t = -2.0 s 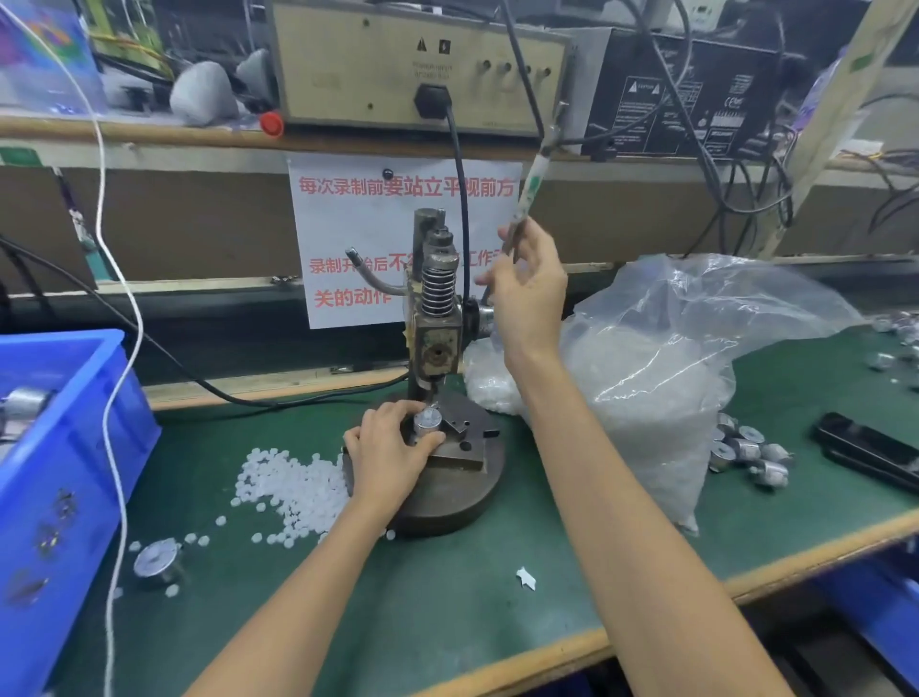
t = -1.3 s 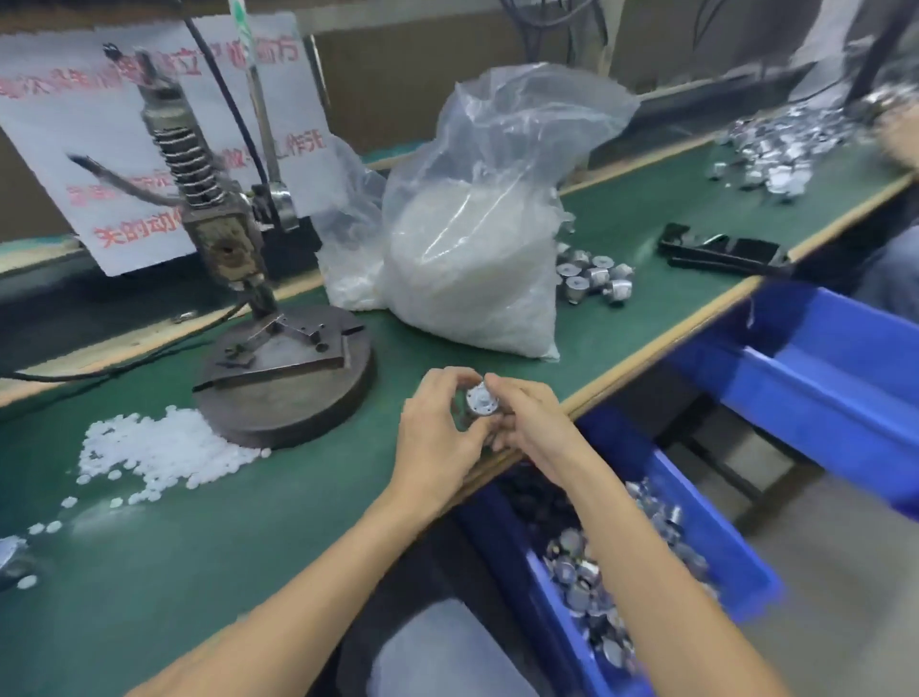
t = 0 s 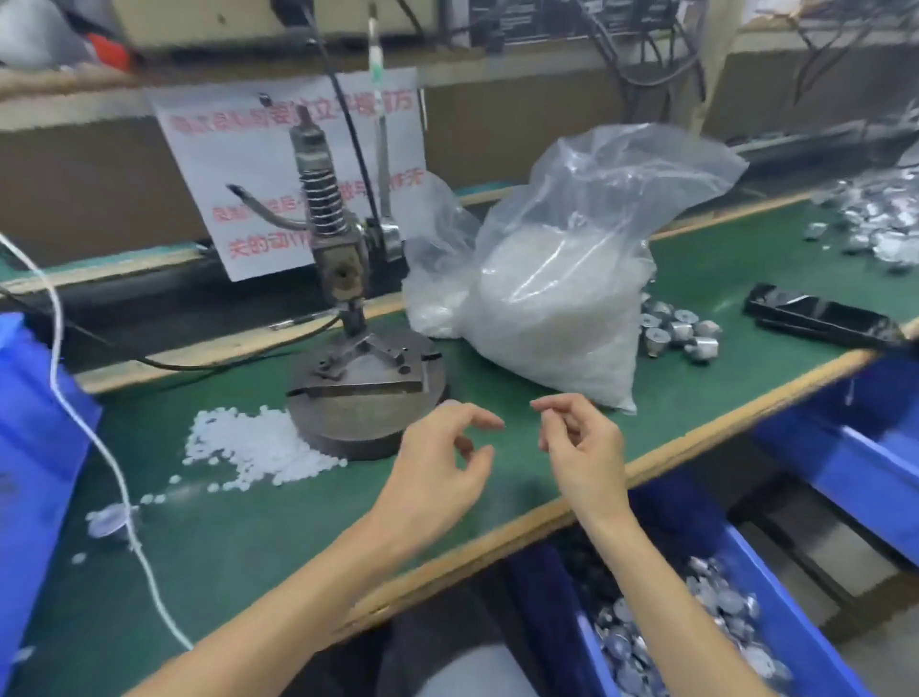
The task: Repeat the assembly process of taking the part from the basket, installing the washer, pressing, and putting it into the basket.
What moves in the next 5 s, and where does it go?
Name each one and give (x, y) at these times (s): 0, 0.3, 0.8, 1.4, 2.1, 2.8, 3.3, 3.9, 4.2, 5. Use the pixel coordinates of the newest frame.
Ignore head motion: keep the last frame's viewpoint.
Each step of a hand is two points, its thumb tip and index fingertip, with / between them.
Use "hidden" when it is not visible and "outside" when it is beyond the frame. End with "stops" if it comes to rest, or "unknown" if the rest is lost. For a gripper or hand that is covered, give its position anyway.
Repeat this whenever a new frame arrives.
small silver cylindrical motor: hidden hidden hidden outside (243, 449) (266, 478) (267, 483) (265, 489) (261, 480) (361, 353)
left hand: (486, 449)/(507, 431) (178, 391)/(179, 347) outside outside (200, 490)/(194, 484) (250, 487)/(256, 494) (229, 498)/(242, 482) (226, 505)/(243, 483) (275, 499)/(259, 461) (369, 352)/(354, 334)
right hand: (547, 416)/(530, 413) (228, 377)/(195, 386) outside outside (238, 451)/(235, 444) (271, 480)/(260, 469) (265, 487)/(265, 479) (265, 505)/(257, 487) (255, 474)/(254, 474) (386, 375)/(366, 366)

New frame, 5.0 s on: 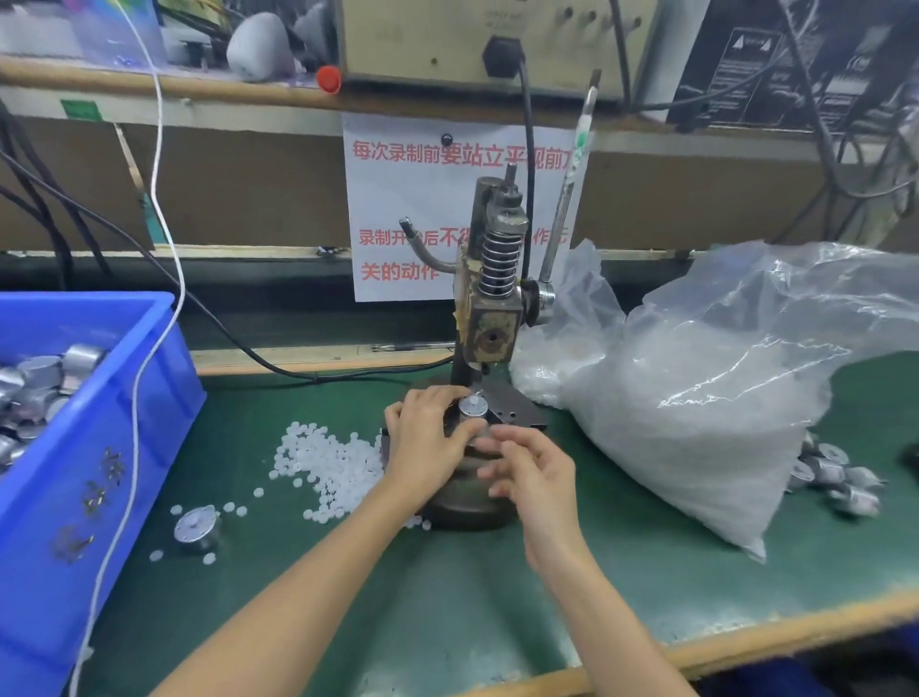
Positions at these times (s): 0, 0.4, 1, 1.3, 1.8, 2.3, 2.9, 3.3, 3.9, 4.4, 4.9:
metal press lever: (572, 180) (581, 176) (642, 230) (580, 179) (571, 186) stops
small silver cylindrical motor: (472, 410) (473, 409) (473, 408) (473, 407) (481, 442) (700, 611) hidden hidden hidden hidden hidden
left hand: (482, 412)/(470, 387) (482, 415)/(472, 391) (482, 413)/(470, 391) (483, 414)/(472, 389) (501, 457)/(479, 429) (717, 643)/(696, 596) outside (721, 652)/(751, 648) (253, 421)/(284, 391) outside outside
right hand: (502, 448)/(486, 434) (564, 127)/(567, 138) (620, 188)/(633, 235) (557, 195)/(552, 189) (512, 443)/(503, 437) (691, 578)/(670, 594) outside outside/(849, 688) (318, 408)/(293, 404) outside outside

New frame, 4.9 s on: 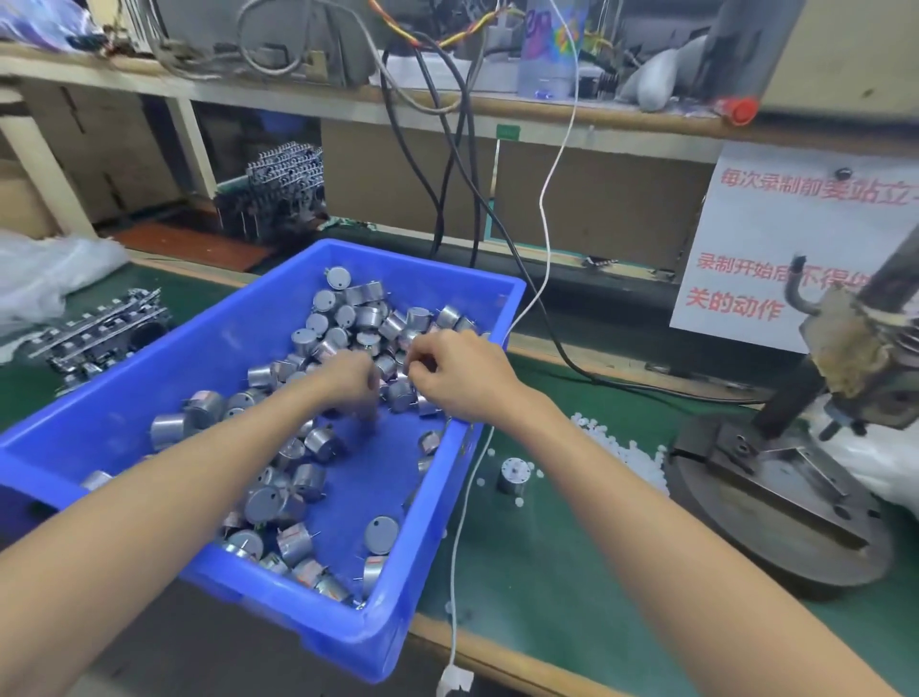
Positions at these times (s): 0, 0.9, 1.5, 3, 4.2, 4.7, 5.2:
small silver cylindrical motor: hidden (656, 509) (662, 518) (646, 541) (669, 533) (791, 489) (801, 462)
left hand: (373, 413)/(372, 409) (540, 464)/(538, 450) (529, 474)/(540, 473) (616, 540)/(628, 512) (665, 535)/(664, 530) (805, 493)/(807, 468) (803, 467)/(791, 442)
right hand: (418, 361)/(405, 365) (636, 511)/(633, 491) (656, 518)/(657, 501) (643, 552)/(636, 525) (684, 518)/(668, 522) (808, 511)/(808, 509) (835, 519)/(824, 483)

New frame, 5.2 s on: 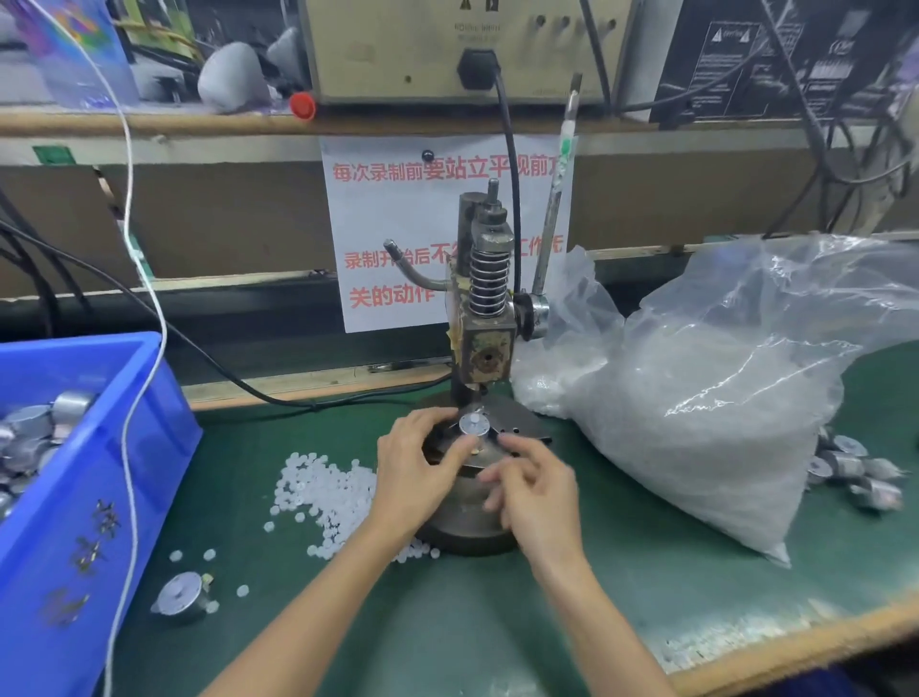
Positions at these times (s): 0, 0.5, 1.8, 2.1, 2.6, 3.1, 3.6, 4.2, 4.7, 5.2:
metal press lever: (557, 187) (609, 196) (559, 208) stops
small silver cylindrical motor: (472, 427) (474, 427) (661, 627) outside hidden hidden hidden hidden hidden hidden
small silver cylindrical motor: hidden hidden hidden hidden hidden hidden hidden hidden (108, 458) (318, 555)
left hand: (473, 432)/(463, 411) (484, 429)/(468, 413) (690, 666)/(668, 632) outside outside (635, 582)/(655, 562) outside/(33, 491) outside (87, 447)/(60, 479) (249, 614)/(240, 572)
right hand: (505, 468)/(491, 440) (585, 153)/(593, 189) (656, 594)/(654, 632) outside outside (661, 538)/(648, 544) (77, 470)/(51, 480) outside (41, 500)/(38, 462) (317, 558)/(304, 541)

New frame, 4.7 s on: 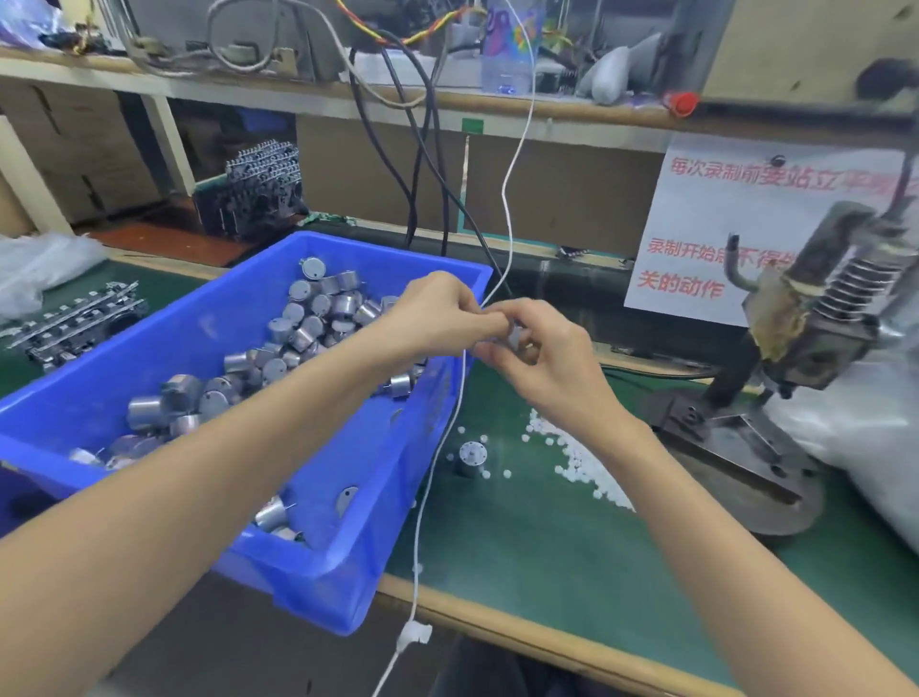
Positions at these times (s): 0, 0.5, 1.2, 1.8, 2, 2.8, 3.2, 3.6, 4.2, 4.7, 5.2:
small silver cylindrical motor: (514, 336) (584, 472) (577, 475) (569, 485) (562, 479) (684, 481) (741, 427) (742, 429) (740, 429) (734, 433) (849, 585)
left hand: (507, 324)/(481, 340) (514, 492)/(514, 459) (567, 497)/(559, 488) (580, 524)/(559, 479) (577, 520)/(559, 454) (692, 494)/(697, 458) (754, 436)/(742, 413) (759, 441)/(743, 411) (757, 439)/(740, 410) (756, 444)/(728, 419) (867, 612)/(848, 573)
right hand: (475, 348)/(478, 324) (582, 474)/(577, 457) (578, 475)/(577, 468) (569, 488)/(566, 475) (562, 492)/(552, 472) (689, 458)/(676, 477) (764, 473)/(754, 444) outside outside (810, 422)/(810, 421) (823, 568)/(818, 559)

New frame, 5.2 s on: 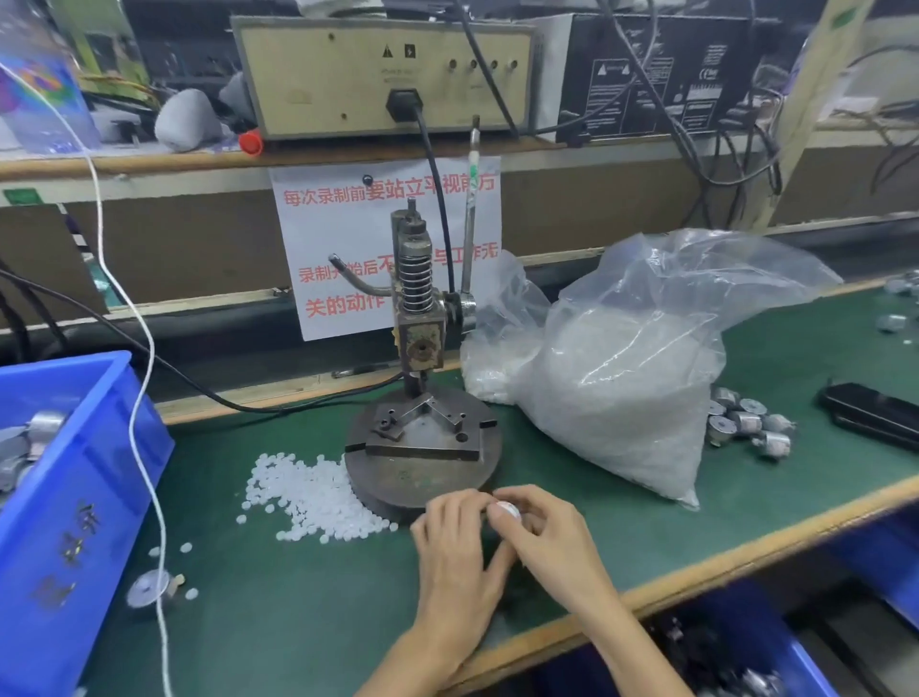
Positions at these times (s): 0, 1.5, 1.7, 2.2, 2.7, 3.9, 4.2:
left hand: (513, 532)/(501, 505) (568, 620)/(588, 598) (431, 558)/(440, 534) outside outside (276, 520)/(271, 511) (281, 531)/(275, 537)
right hand: (488, 510)/(484, 504) (631, 511)/(636, 539) (480, 438)/(484, 465) outside outside (324, 535)/(315, 526) (332, 543)/(317, 522)

